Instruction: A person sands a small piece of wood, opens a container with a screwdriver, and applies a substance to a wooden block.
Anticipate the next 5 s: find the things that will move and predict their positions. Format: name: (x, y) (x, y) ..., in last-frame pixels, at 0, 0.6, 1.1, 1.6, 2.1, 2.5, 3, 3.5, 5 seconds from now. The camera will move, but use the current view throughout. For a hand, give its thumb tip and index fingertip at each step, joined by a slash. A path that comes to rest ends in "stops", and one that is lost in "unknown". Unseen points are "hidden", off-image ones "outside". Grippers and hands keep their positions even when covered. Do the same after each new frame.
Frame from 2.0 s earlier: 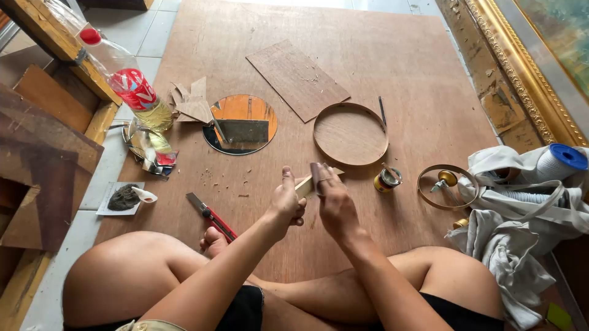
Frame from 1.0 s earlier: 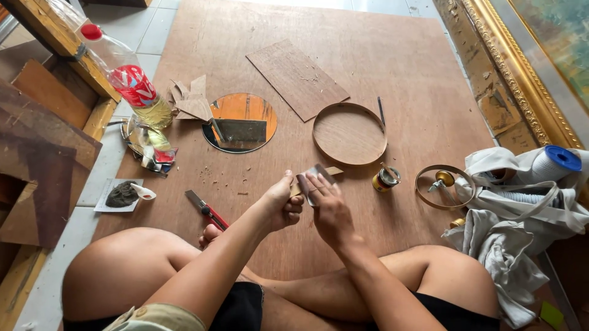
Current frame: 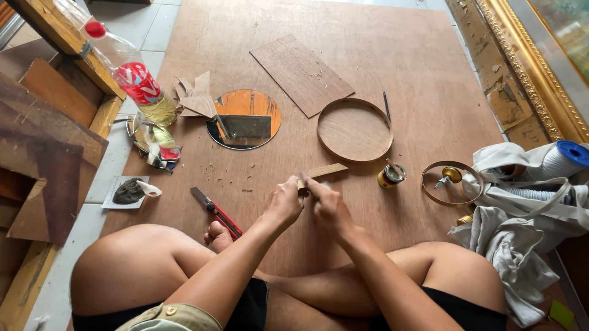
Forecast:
light wooden strip with angled ends: (302, 187) (301, 193) (291, 156) (304, 173) (291, 178) (373, 193) hidden hidden (461, 222)
light wooden strip with angled ends: (327, 170) (327, 170) (327, 170) (334, 184) (341, 195) (537, 224) hidden hidden hidden
dark maroon sandpaper: (322, 187) (313, 184) (373, 205) (333, 167) (307, 179) (383, 185) (413, 198) (441, 211) (444, 222)
left hand: (301, 195)/(298, 190) (303, 196)/(299, 191) (291, 158)/(287, 158) (306, 163)/(305, 163) (295, 168)/(289, 175) (380, 179)/(366, 179) (462, 227)/(450, 200) (450, 216)/(443, 208) (516, 231)/(519, 214)
right hand: (320, 198)/(302, 179) (308, 201)/(291, 178) (374, 194)/(379, 182) (350, 163)/(351, 159) (328, 197)/(336, 187) (448, 204)/(455, 192) (472, 177)/(477, 172) (470, 167)/(466, 165) (531, 203)/(540, 189)

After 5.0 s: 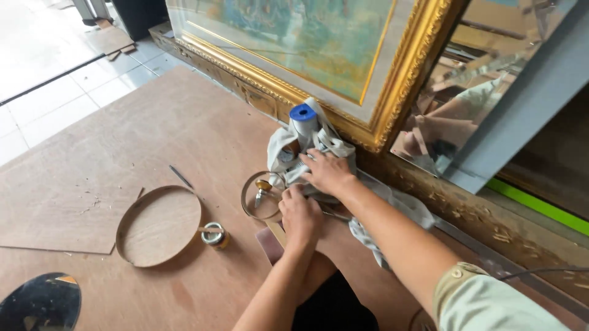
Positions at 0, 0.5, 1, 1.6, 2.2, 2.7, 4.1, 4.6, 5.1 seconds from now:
screwdriver with clear and red handle: hidden hidden hidden hidden hidden hidden (222, 189) outside (143, 289)
white cloth tote bag: (311, 158) (324, 168) (319, 160) (322, 162) (323, 162) (321, 161) (316, 166) stops
roll of masking tape: hidden hidden hidden (343, 177) (344, 176) (356, 180) (354, 188) stops
left hand: (311, 203)/(302, 189) (324, 213)/(314, 186) (324, 215)/(318, 191) (328, 212)/(312, 173) (328, 219)/(318, 183) (343, 223)/(347, 188) (209, 183)/(212, 185) outside outside
right hand: (303, 174)/(302, 158) (352, 193)/(361, 196) (333, 157)/(337, 159) (344, 185)/(356, 183) (322, 176)/(340, 168) (340, 168)/(341, 168) (236, 205)/(238, 197) outside (166, 251)/(173, 260)

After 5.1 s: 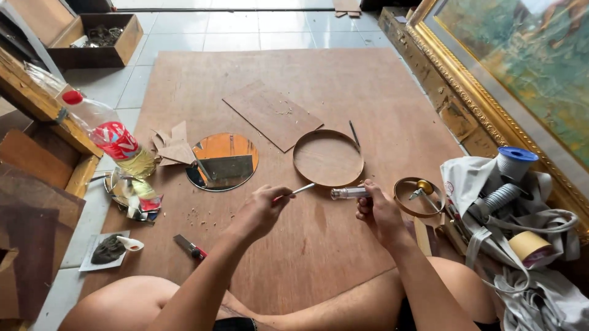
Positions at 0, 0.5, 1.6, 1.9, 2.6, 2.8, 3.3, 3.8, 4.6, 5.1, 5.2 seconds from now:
small yellow tin can: (370, 195) (370, 195) (363, 197) (309, 221) (284, 213) (270, 207) (270, 207) (270, 206) (266, 200) (270, 205) (273, 205)
round metal can lid: (372, 192) (372, 192) (366, 194) (312, 217) (284, 210) (271, 204) (270, 205) (269, 203) (266, 197) (269, 201) (272, 202)
screwdriver with clear and red handle: (339, 193) (298, 207) (370, 182) (321, 202) (327, 204) (320, 213) (312, 218) (311, 219) (301, 215) (316, 213) (321, 205)
left hand: (289, 199)/(293, 197) (287, 216)/(298, 188) (292, 216)/(296, 188) (313, 241)/(302, 200) (295, 226)/(282, 202) (279, 219)/(267, 199) (283, 217)/(274, 199) (282, 214)/(273, 198) (282, 208)/(272, 192) (283, 216)/(270, 198) (285, 217)/(277, 199)
right hand: (368, 180)/(365, 190) (323, 197)/(321, 201) (356, 203)/(368, 187) (302, 231)/(314, 209) (321, 215)/(328, 221) (323, 222)/(320, 210) (316, 228)/(309, 213) (318, 232)/(309, 215) (307, 212)/(299, 211) (320, 206)/(313, 218) (322, 202)/(319, 213)

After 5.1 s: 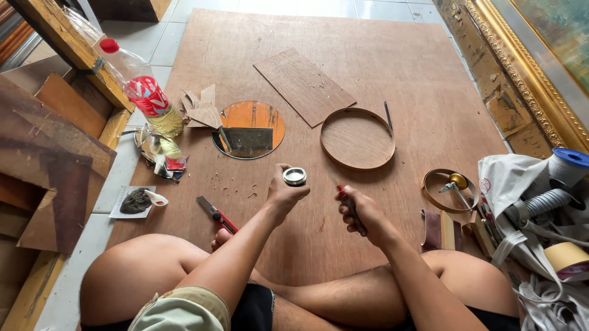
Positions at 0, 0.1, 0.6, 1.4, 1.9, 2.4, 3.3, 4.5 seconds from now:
small yellow tin can: (294, 178) (297, 179) (321, 191) (326, 194) (327, 190) (335, 182) (322, 184) (314, 203)
round metal can lid: (294, 175) (297, 176) (323, 188) (333, 180) (347, 173) (375, 154) (352, 175) (356, 194)
screwdriver with clear and red handle: (342, 192) (348, 185) (346, 194) (344, 209) stops
left hand: (307, 191)/(295, 172) (309, 193)/(302, 173) (332, 209)/(327, 189) (333, 210)/(334, 188) (337, 207)/(340, 182) (353, 197)/(346, 165) (334, 201)/(323, 173) (307, 222)/(313, 186)
right hand: (347, 186)/(337, 197) (348, 183)/(343, 193) (321, 194)/(320, 176) (334, 171)/(332, 185) (358, 164)/(352, 173) (389, 159)/(376, 156) (361, 177)/(358, 174) (356, 194)/(357, 196)

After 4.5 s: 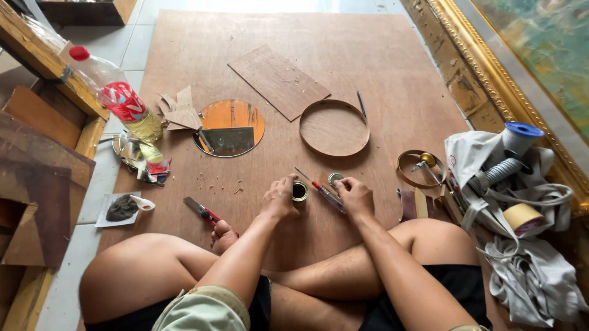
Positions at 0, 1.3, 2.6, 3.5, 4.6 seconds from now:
light wooden strip with angled ends: (421, 204) hidden (291, 175) (298, 168) (293, 154)
round metal can lid: (336, 180) (331, 191) (343, 180) (340, 177) (396, 141)
screwdriver with clear and red handle: (321, 189) (321, 189) (340, 185) (378, 167) (378, 167)
left hand: (293, 211)/(296, 177) (293, 199)/(270, 171) (310, 193)/(286, 173) (315, 192)/(296, 157) (296, 149)/(290, 142)
right hand: (336, 180)/(337, 182) (396, 196)/(416, 187) (344, 194)/(343, 185) (337, 184)/(346, 156) (392, 139)/(409, 128)

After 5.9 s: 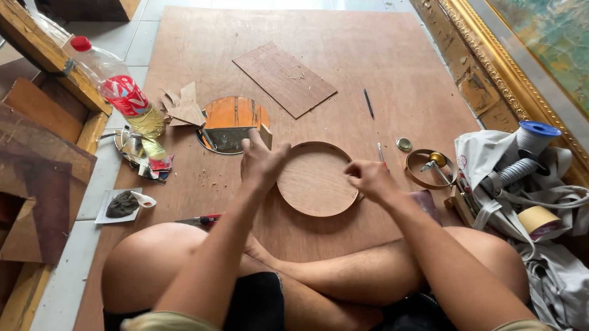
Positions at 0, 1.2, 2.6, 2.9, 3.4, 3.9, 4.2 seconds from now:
light wooden strip with angled ends: (265, 138) (326, 174) (326, 161) (326, 161) (326, 161) (324, 167) (285, 143)
small yellow tin can: (305, 188) (305, 188) (293, 153) (301, 155) (310, 157) stops
small thin wooden applicator stick: hidden (355, 143) (331, 133) (332, 131) (338, 138) (331, 138) (334, 126)
left hand: (289, 148)/(263, 136) (318, 182)/(317, 176) (299, 168)/(292, 142) (304, 168)/(301, 145) (310, 168)/(308, 145) (306, 184)/(296, 164) (281, 155)/(273, 141)
right hand: (349, 180)/(344, 172) (358, 149)/(360, 145) (339, 138)/(342, 125) (341, 135)/(345, 129) (347, 142)/(350, 137) (343, 135)/(340, 128) (346, 122)/(345, 115)

